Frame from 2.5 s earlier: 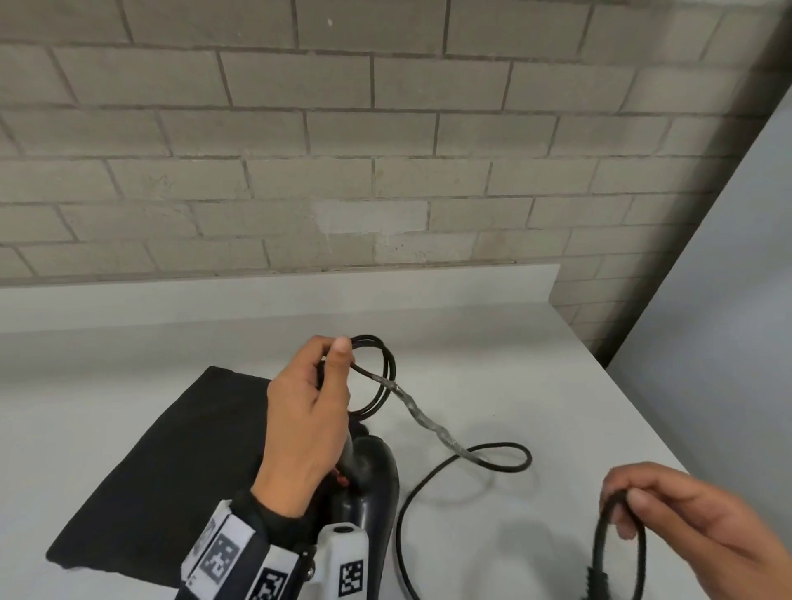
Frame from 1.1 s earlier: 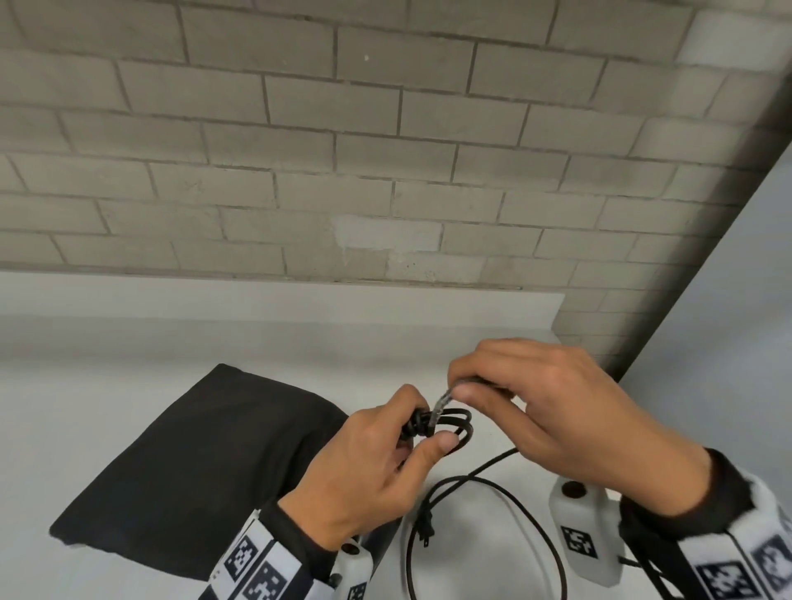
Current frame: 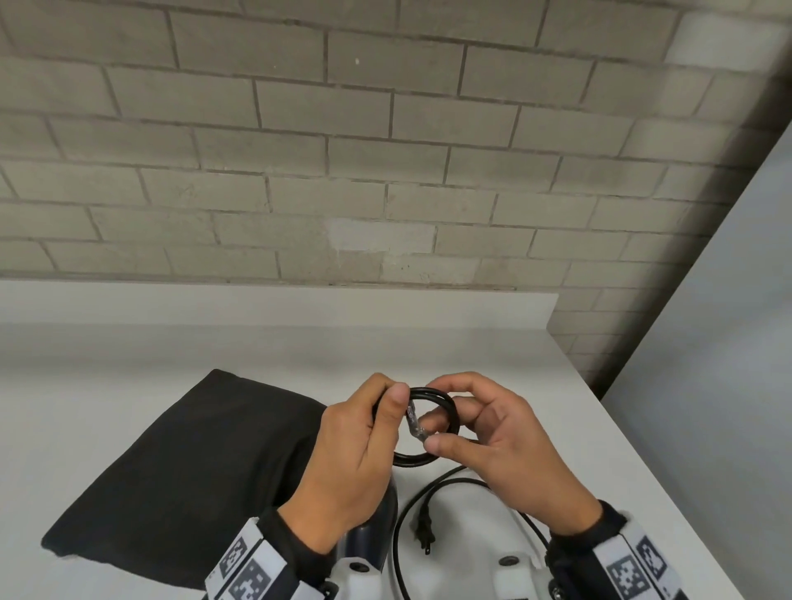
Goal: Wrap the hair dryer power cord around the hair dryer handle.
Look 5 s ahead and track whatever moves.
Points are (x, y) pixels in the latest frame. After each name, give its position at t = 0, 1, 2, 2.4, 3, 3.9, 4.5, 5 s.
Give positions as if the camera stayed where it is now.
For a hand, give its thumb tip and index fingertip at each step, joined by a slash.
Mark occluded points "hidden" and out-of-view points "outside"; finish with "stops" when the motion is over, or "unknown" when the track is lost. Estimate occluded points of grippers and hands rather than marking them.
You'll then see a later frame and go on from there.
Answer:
black hair dryer: (372, 526) (379, 526) (376, 507) (370, 496) (375, 503) (366, 494) (377, 514) (361, 491)
black power cord with taped section: (420, 426) (422, 419) (414, 406) (397, 393) (414, 404) (395, 397) (414, 404) (384, 393)
left hand: (406, 390)/(408, 424) (406, 388)/(408, 412) (378, 365)/(385, 403) (364, 352)/(375, 394) (389, 361)/(388, 402) (370, 353)/(370, 393) (394, 367)/(391, 403) (355, 348)/(352, 395)
right hand: (425, 444)/(426, 394) (453, 404)/(431, 418) (503, 421)/(470, 432) (458, 517)/(461, 493) (539, 468)/(540, 450) outside/(526, 583) (390, 471)/(386, 478) unknown

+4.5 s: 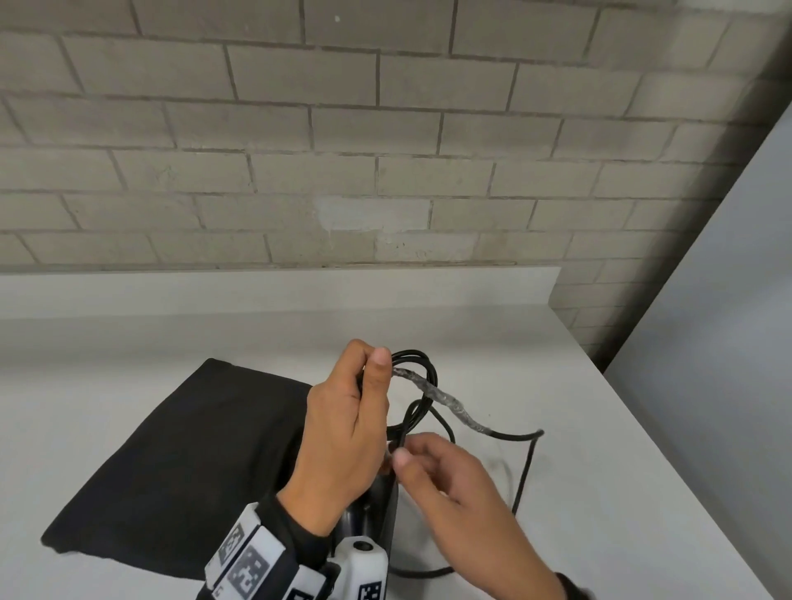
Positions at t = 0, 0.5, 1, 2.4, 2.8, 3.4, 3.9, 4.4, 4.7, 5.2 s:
black hair dryer: (372, 510) (356, 486) (363, 506) (368, 487) (366, 478) (371, 497) (363, 501) (362, 483) (359, 484) (356, 485)
black power cord with taped section: (410, 392) (377, 383) (403, 397) (392, 379) (388, 377) (419, 407) (411, 418) (396, 404) (393, 405) (384, 393)
left hand: (386, 354)/(385, 392) (343, 336)/(342, 386) (383, 357)/(377, 398) (378, 344)/(380, 369) (370, 342)/(370, 357) (436, 404)/(397, 396) (409, 390)/(386, 404) (382, 382)/(372, 382) (375, 379)/(375, 352) (364, 364)/(371, 361)

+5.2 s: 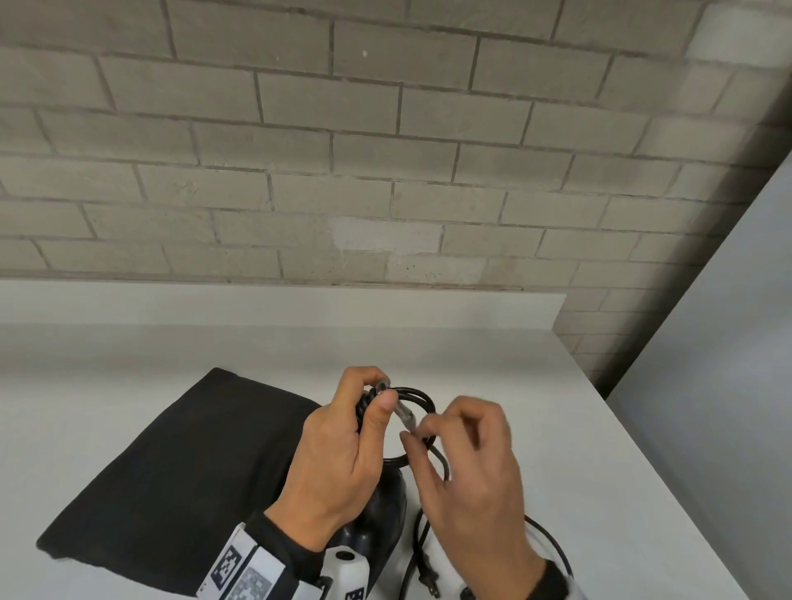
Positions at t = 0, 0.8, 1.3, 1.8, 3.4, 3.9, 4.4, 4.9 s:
black power cord with taped section: (406, 423) (402, 418) (408, 419) (399, 411) (395, 410) (410, 411) (391, 406) (391, 403)
left hand: (391, 395)/(394, 389) (388, 398)/(389, 393) (407, 410)/(404, 372) (393, 397)/(390, 375) (378, 385)/(377, 376) (404, 391)/(395, 380) (378, 381)/(373, 370) (373, 380)/(373, 373)
right hand: (406, 439)/(417, 427) (399, 432)/(404, 457) (431, 414)/(422, 455) (419, 446)/(416, 438) (573, 455)/(552, 465) (429, 472)/(439, 471) (449, 548)/(438, 549) (476, 593)/(460, 542)

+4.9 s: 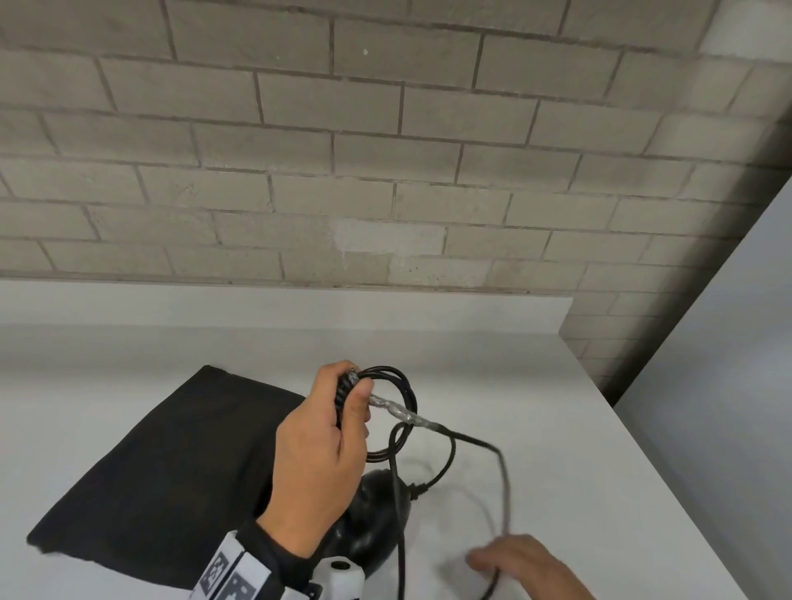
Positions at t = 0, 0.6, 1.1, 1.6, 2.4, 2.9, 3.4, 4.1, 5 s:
black hair dryer: (372, 518) (368, 525) hidden hidden (382, 535) (393, 553) (389, 565) (391, 572) (410, 558)
black power cord with taped section: (385, 412) (380, 422) hidden hidden (387, 424) (409, 445) (429, 479) (424, 492) (418, 445)
right hand: outside/(455, 558) (425, 557)/(404, 571) unknown

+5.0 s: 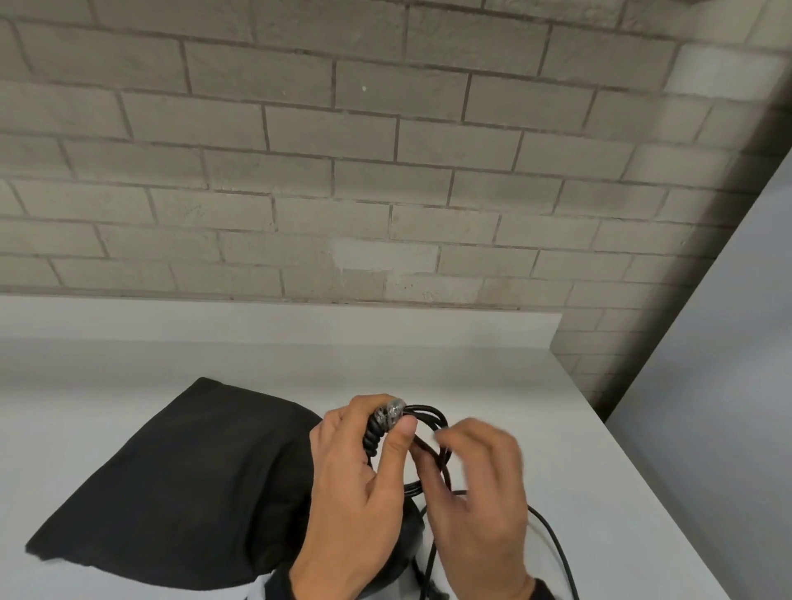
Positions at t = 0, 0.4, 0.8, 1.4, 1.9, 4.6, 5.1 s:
black hair dryer: (405, 544) (398, 558) (398, 551) (403, 549) (394, 551) (391, 544) (380, 534)
black power cord with taped section: (412, 443) (406, 434) (407, 449) (430, 449) (414, 440) (399, 428) (378, 420)
left hand: (413, 433)/(412, 414) (407, 433)/(402, 395) (406, 427)/(410, 395) (423, 432)/(415, 401) (403, 413)/(397, 400) (394, 412)/(393, 391) (372, 389)/(368, 380)
right hand: (416, 447)/(431, 432) (407, 437)/(397, 437) (421, 439)/(419, 463) (466, 401)/(437, 432) (407, 507)/(407, 500) (463, 537)/(452, 534) unknown

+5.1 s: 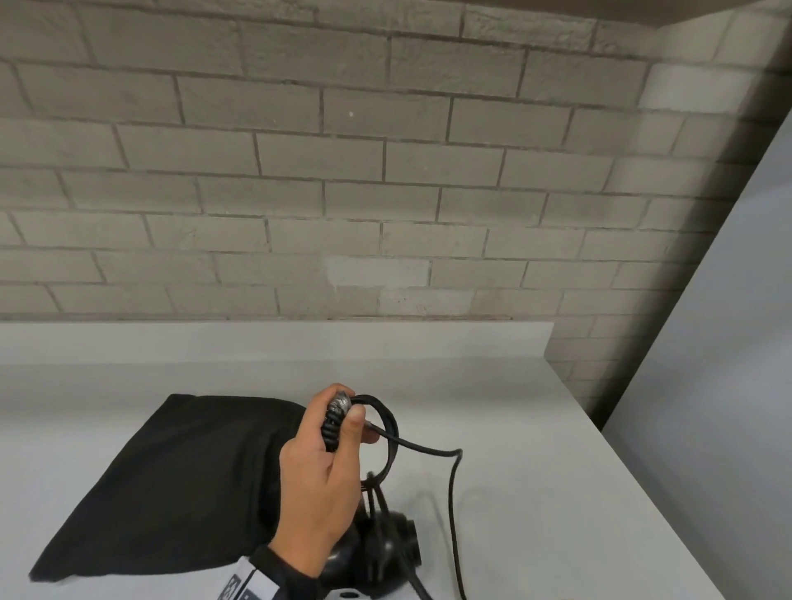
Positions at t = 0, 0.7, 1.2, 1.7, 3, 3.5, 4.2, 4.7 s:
black hair dryer: (374, 552) (362, 577) (369, 560) (372, 568) (367, 584) (377, 586) (377, 579) (373, 569)
black power cord with taped section: (370, 438) (396, 454) (370, 445) (377, 462) (376, 490) (391, 487) (375, 467) (380, 468)
left hand: (363, 408)/(360, 399) (389, 436)/(388, 415) (360, 425)/(361, 408) (366, 441)/(368, 421) (368, 460)/(368, 440) (382, 469)/(388, 440) (379, 448)/(376, 425) (378, 441)/(379, 414)

